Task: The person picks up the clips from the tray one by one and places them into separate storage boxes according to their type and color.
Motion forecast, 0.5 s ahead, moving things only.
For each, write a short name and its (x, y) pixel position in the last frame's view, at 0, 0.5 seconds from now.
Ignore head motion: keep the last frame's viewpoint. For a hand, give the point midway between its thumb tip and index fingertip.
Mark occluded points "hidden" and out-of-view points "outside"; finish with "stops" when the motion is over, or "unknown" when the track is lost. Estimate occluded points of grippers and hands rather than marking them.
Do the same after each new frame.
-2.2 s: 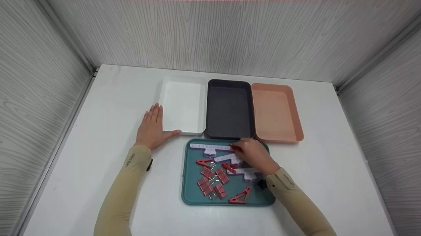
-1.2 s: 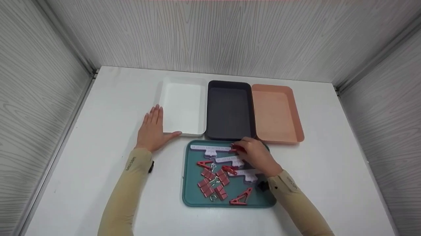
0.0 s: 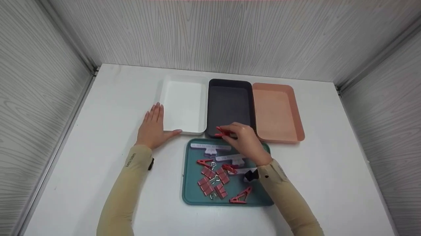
right hand: (219, 131) (212, 125)

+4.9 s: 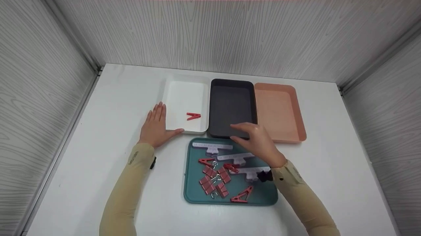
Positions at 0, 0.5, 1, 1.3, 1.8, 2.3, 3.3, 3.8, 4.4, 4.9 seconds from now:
red plastic clothespin: (231, 168) (231, 168) (231, 168) (231, 168) (231, 168) (230, 166) (231, 165) (233, 164) (235, 158) (234, 152)
right hand: (228, 129) (229, 136) (229, 146) (229, 150) (230, 159) (229, 164) (228, 164) (230, 163) (233, 157) (233, 151)

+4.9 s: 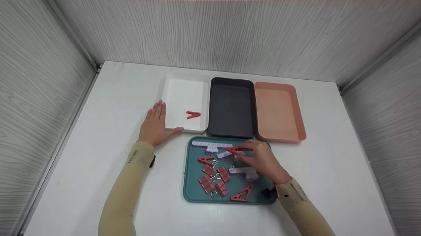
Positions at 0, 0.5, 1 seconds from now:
red plastic clothespin: (234, 151) (232, 146) (231, 138)
right hand: (232, 150) (231, 144) (230, 137)

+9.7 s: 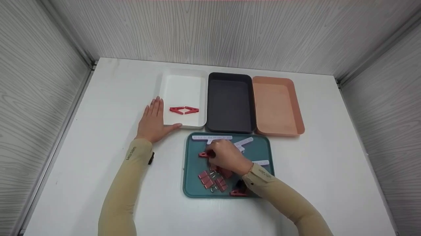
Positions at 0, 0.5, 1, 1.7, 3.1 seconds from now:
red plastic clothespin: (206, 155) (204, 152) (206, 146) (208, 135) (200, 100)
right hand: (204, 153) (203, 150) (205, 144) (206, 133) (199, 99)

